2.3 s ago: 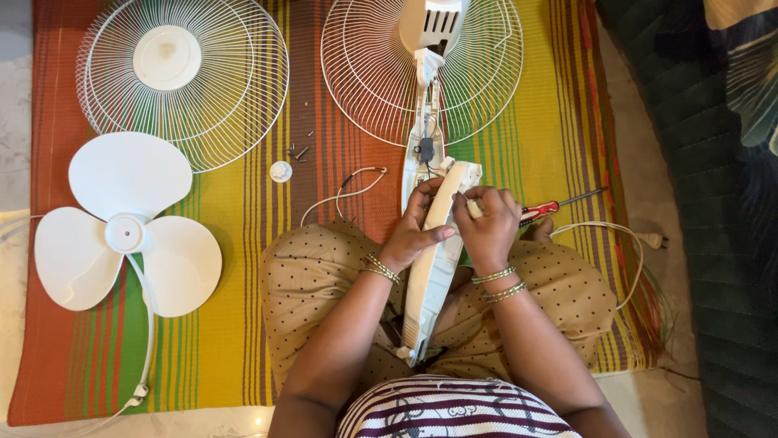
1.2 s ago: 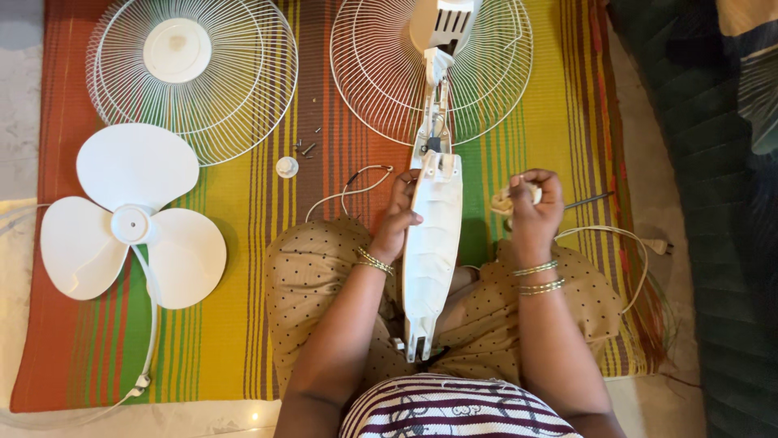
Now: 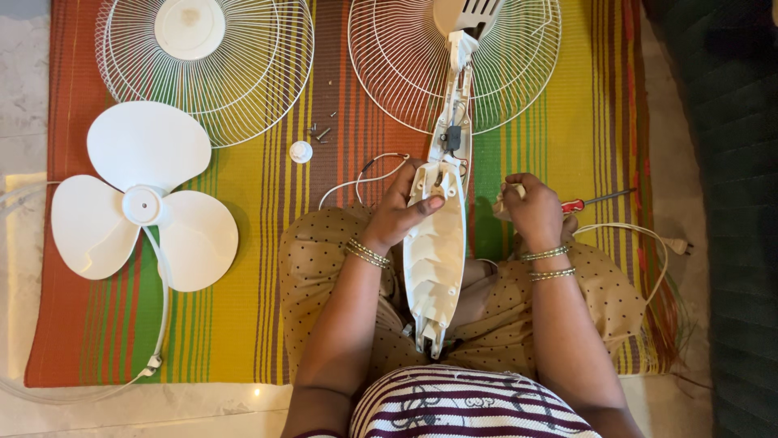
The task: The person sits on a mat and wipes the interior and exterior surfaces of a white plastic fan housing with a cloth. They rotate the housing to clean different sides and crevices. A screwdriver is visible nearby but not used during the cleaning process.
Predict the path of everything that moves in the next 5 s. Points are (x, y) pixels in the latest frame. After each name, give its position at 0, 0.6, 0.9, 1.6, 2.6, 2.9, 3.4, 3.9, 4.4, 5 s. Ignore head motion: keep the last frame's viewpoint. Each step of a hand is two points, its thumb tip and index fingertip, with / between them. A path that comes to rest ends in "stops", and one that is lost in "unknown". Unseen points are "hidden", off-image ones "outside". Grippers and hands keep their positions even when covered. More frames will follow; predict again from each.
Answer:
white plastic fan housing: (435, 255) (436, 257) (436, 259) (459, 252) (500, 279) (495, 283) (473, 256) (457, 252) (432, 233) (413, 226)
beige cleaning cloth: (508, 201) (504, 202) (501, 203) hidden (541, 210) (549, 215) (530, 201) (503, 198) (460, 295) (445, 278)
left hand: (440, 203)/(439, 170) (442, 207)/(441, 176) (441, 210)/(443, 178) (470, 201)/(469, 180) (512, 255)/(510, 235) (508, 255)/(508, 236) (477, 206)/(481, 184) (462, 198)/(465, 182) (404, 173)/(419, 163) (373, 186)/(405, 170)
right hand: (507, 187)/(511, 181) (503, 188)/(504, 185) (499, 190)/(500, 186) (501, 178)/(484, 166) (564, 215)/(521, 207) (562, 219)/(529, 211) (558, 159)/(539, 156) (492, 201)/(495, 172) (451, 304)/(467, 266) (432, 288)/(439, 240)

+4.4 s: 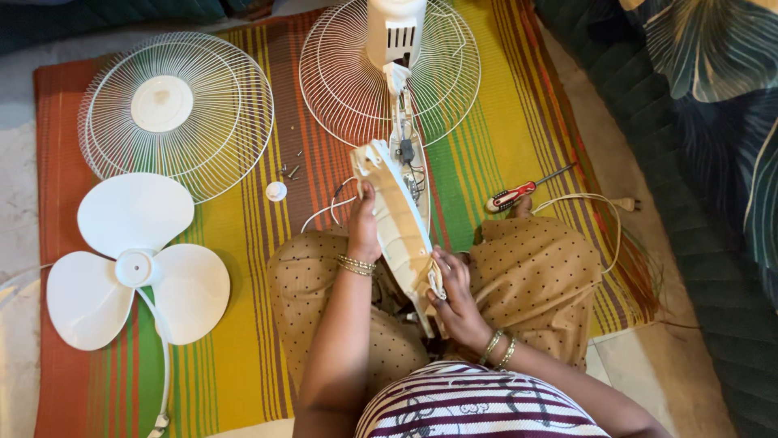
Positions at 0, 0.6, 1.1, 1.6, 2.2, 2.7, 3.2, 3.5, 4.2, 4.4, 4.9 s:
white plastic fan housing: (400, 231) (382, 229) (374, 255) (358, 288) (328, 344) (315, 271) (355, 179) (344, 179) (349, 185) stops
beige cleaning cloth: (435, 280) (412, 260) (471, 295) (498, 289) (529, 300) (448, 182) (498, 138) (463, 153) (471, 177) (484, 158) (474, 182)
small white wing bolt: hidden hidden hidden hidden hidden hidden (461, 158) (434, 160) (449, 163) (452, 171) (457, 172)
left hand: (364, 183)/(379, 175) (339, 199)/(365, 182) (295, 226)/(322, 202) (250, 296)/(246, 254) (217, 353)/(248, 305) (302, 295)/(298, 244) (356, 196)/(344, 174) (342, 195)/(333, 176) (344, 198)/(335, 177) (344, 199)/(335, 178) (348, 198)/(337, 165)
right hand: (430, 291)/(435, 252) (403, 272)/(400, 228) (454, 334)/(454, 276) (482, 340)/(462, 274) (517, 341)/(476, 285) (443, 207)/(417, 172) (502, 120)/(481, 113) (449, 154)/(441, 135) (443, 169)/(458, 154) (467, 165)/(465, 142) (447, 174)/(469, 157)

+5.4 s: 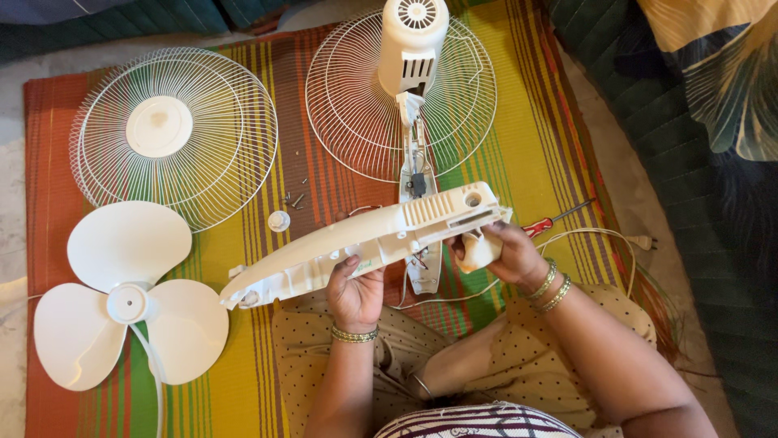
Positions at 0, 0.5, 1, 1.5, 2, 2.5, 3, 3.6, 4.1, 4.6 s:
white plastic fan housing: (362, 246) (359, 243) (358, 242) (360, 242) (357, 238) (355, 237) (350, 239) (351, 232) (354, 230) (357, 228)
beige cleaning cloth: (479, 249) (496, 234) (484, 233) (487, 228) (495, 233) (495, 218) (485, 245) (497, 200) (423, 244) (456, 220)
small white wing bolt: (478, 232) (471, 232) (465, 232) (467, 235) (460, 231) (451, 227) hidden hidden hidden (476, 187)
left hand: (354, 262)/(343, 223) (353, 255)/(342, 230) (352, 258)/(344, 228) (350, 254)/(344, 234) (349, 255)/(344, 237) (346, 254)/(341, 236) stops
right hand: (488, 221)/(461, 221) (465, 235)/(484, 218) (482, 217)/(468, 207) (475, 235)/(466, 210) (465, 236)/(476, 218) (475, 229)/(472, 201) (462, 256)/(460, 234) (479, 212)/(482, 194) (430, 255)/(430, 241) (462, 202)/(474, 187)

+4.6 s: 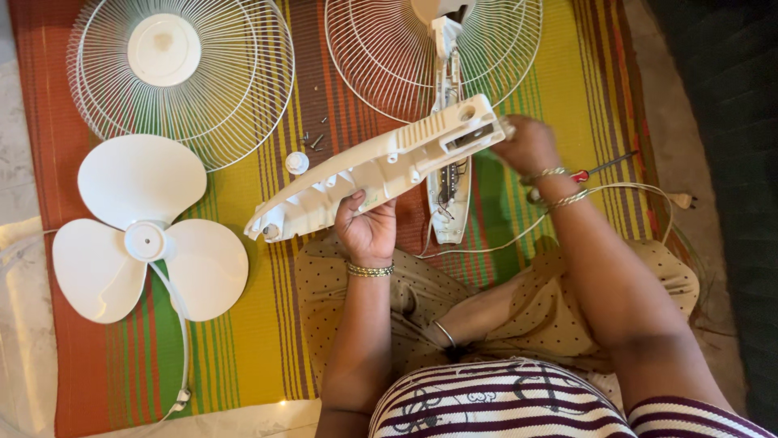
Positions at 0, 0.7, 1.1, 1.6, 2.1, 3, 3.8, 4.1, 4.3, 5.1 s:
white plastic fan housing: (374, 169) (372, 180) (378, 192) (381, 207) (365, 207) (295, 214) (294, 156) (294, 154) (301, 149) (334, 140)
beige cleaning cloth: (479, 165) (549, 119) (557, 166) (546, 209) (531, 221) (461, 234) (457, 232) (447, 240) (448, 248) (464, 260)
small white wing bolt: (506, 128) (513, 159) stops
left hand: (359, 193)/(355, 167) (343, 194)/(346, 161) (357, 194)/(358, 162) (368, 196)/(372, 166) (340, 192)/(345, 168) (293, 207)/(299, 179) (326, 188)/(353, 154) (332, 187)/(356, 151) (341, 190)/(364, 151) (360, 184)/(393, 154)
right hand: (486, 145)/(501, 129) (532, 133)/(542, 117) (541, 161)/(547, 146) (536, 210)/(545, 185) (510, 236)/(514, 213) (446, 263)/(439, 212) (449, 231)/(451, 209) (435, 241)/(441, 224) (432, 247)/(438, 231) (437, 254)/(436, 239)

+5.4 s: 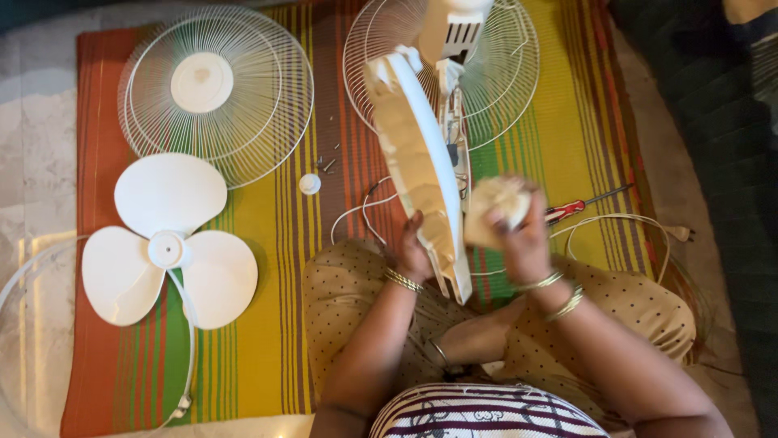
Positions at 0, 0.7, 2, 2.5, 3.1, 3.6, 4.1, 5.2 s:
white plastic fan housing: (418, 170) (453, 202) (495, 234) (482, 215) (434, 177) (418, 180) (458, 168) (480, 118)
beige cleaning cloth: (496, 209) (481, 208) (615, 144) (580, 156) (484, 197) (451, 235) hidden (427, 202)
left hand: (417, 211)/(438, 197) (438, 233)/(467, 247) (480, 264)/(490, 271) (469, 248)/(470, 243) (430, 215)/(444, 217) (414, 209)/(424, 209) (448, 232)/(444, 192) (428, 203)/(417, 188)
right hand: (489, 211)/(509, 182) (476, 209)/(491, 185) (599, 148)/(620, 131) (563, 161)/(572, 144) (475, 197)/(476, 190) (450, 229)/(448, 205) (460, 203)/(465, 192) (429, 232)/(419, 215)

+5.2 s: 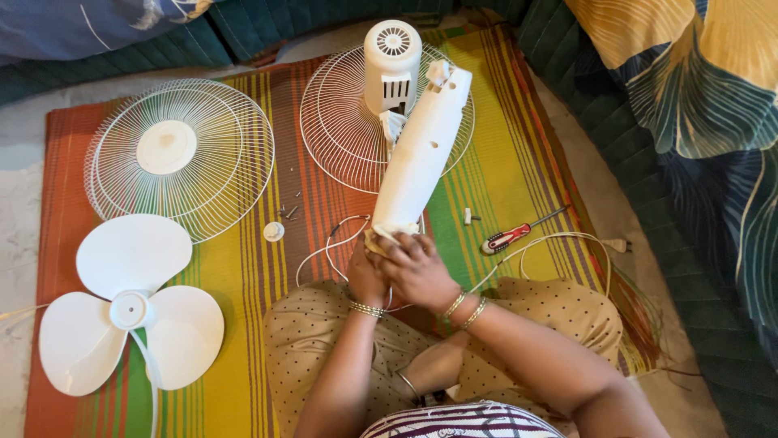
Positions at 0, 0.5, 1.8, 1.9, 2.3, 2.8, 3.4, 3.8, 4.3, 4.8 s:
white plastic fan housing: (421, 158) (470, 190) (472, 177) (474, 181) (463, 194) (461, 168) (507, 215) (475, 232) (451, 270) (465, 216)
beige cleaning cloth: (382, 238) (545, 146) (404, 231) (449, 197) (503, 161) (397, 240) (646, 158) (583, 189) (528, 275) (544, 182)
left hand: (386, 240)/(374, 227) (416, 254)/(395, 233) (397, 253)/(383, 231) (405, 254)/(385, 233) (406, 257)/(388, 234) (409, 256)/(387, 236) (427, 274)/(420, 241) (432, 273)/(421, 242) (426, 264)/(414, 240) (422, 275)/(415, 247)
right hand: (388, 266)/(375, 251) (533, 165)/(537, 142) (404, 246)/(397, 231) (441, 206)/(438, 194) (480, 176)/(492, 156) (408, 251)/(397, 246) (653, 174)/(663, 145) (605, 213)/(599, 177) (492, 284)/(519, 271) (520, 197)/(527, 188)

